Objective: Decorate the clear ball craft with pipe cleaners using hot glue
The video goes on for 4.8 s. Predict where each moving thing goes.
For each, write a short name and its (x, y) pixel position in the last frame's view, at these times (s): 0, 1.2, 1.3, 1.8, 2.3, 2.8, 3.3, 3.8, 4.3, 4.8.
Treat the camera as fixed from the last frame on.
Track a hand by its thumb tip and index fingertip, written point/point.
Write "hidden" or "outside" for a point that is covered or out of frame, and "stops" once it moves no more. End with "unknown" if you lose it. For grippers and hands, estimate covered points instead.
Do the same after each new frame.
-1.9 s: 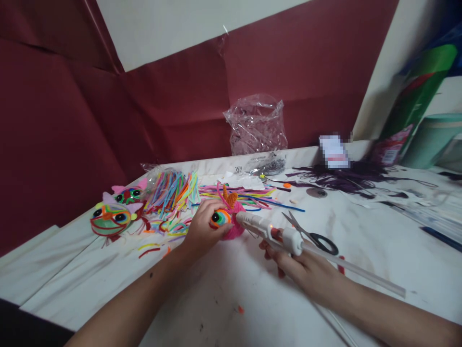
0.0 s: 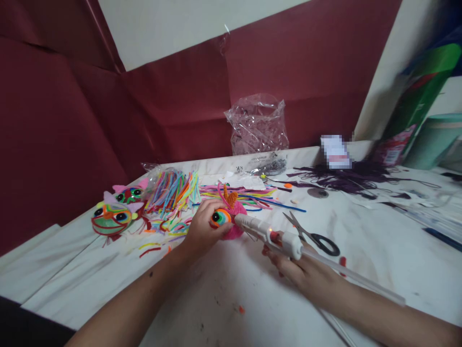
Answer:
white hot glue gun: (275, 239) (276, 239) (276, 239) (276, 240) (290, 235) (288, 235) (296, 212) (261, 251) (254, 262) (254, 262)
black-handled scissors: (311, 237) (311, 237) (311, 237) (311, 237) (311, 237) (311, 237) (311, 237) (311, 237) (316, 233) (322, 235)
right hand: (275, 250)/(268, 256) (273, 251)/(272, 260) (274, 251)/(272, 260) (276, 253)/(270, 259) (281, 246)/(271, 246) (279, 246)/(271, 249) (286, 223)/(281, 226) (275, 258)/(270, 246) (323, 241)/(310, 230) (334, 246)/(312, 234)

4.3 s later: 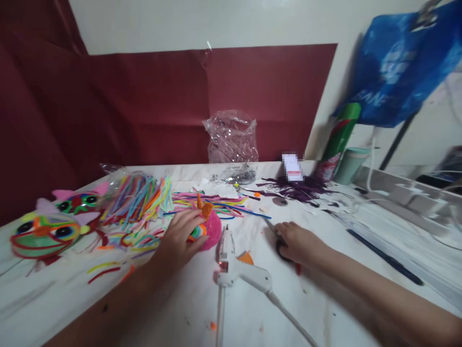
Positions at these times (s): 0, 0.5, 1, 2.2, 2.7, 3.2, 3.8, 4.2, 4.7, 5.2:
black-handled scissors: (279, 239) (283, 241) (223, 248) (226, 242) (227, 242) (228, 242) stops
right hand: (284, 246)/(274, 236) (291, 249)/(275, 239) (243, 258)/(221, 239) (241, 253)/(225, 243) (241, 253)/(225, 243) (242, 253)/(224, 242) (244, 252)/(227, 239) (244, 254)/(226, 238) (243, 254)/(225, 243) (242, 254)/(225, 244)

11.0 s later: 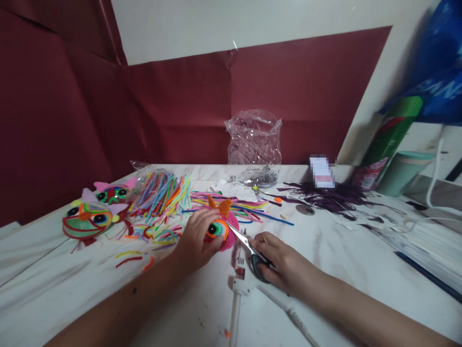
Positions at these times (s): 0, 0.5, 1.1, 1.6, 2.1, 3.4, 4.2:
black-handled scissors: (253, 253) (253, 253) (255, 252) (278, 237) (291, 249) stops
left hand: (220, 236)/(222, 218) (220, 236)/(222, 219) (218, 238)/(221, 220) (218, 237)/(221, 221) (219, 240)/(222, 222) (225, 241)/(210, 212) (228, 246)/(215, 217)
right hand: (263, 263)/(243, 248) (263, 264)/(244, 248) (266, 263)/(247, 244) (282, 245)/(274, 237) (254, 245)/(237, 229) (233, 231)/(234, 222) (235, 235)/(240, 228)

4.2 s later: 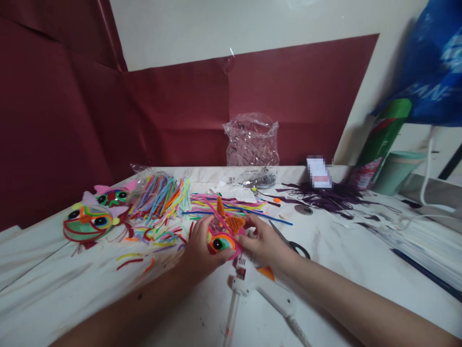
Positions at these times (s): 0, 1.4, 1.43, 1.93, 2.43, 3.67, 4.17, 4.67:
pink pipe-cleaner animal head: (224, 235) (224, 242) (224, 242) (224, 242) (223, 242) (223, 243) stops
left hand: (228, 246)/(215, 217) (224, 236)/(215, 221) (223, 236)/(215, 221) (225, 235)/(217, 219) (225, 232)/(216, 219) (223, 230)/(217, 220) (219, 234)/(216, 225) (220, 235)/(217, 227)
right hand: (235, 235)/(240, 228) (236, 245)/(238, 234) (236, 245)/(238, 234) (235, 245)/(238, 234) (237, 243)/(236, 232) (233, 249)/(236, 232) stops

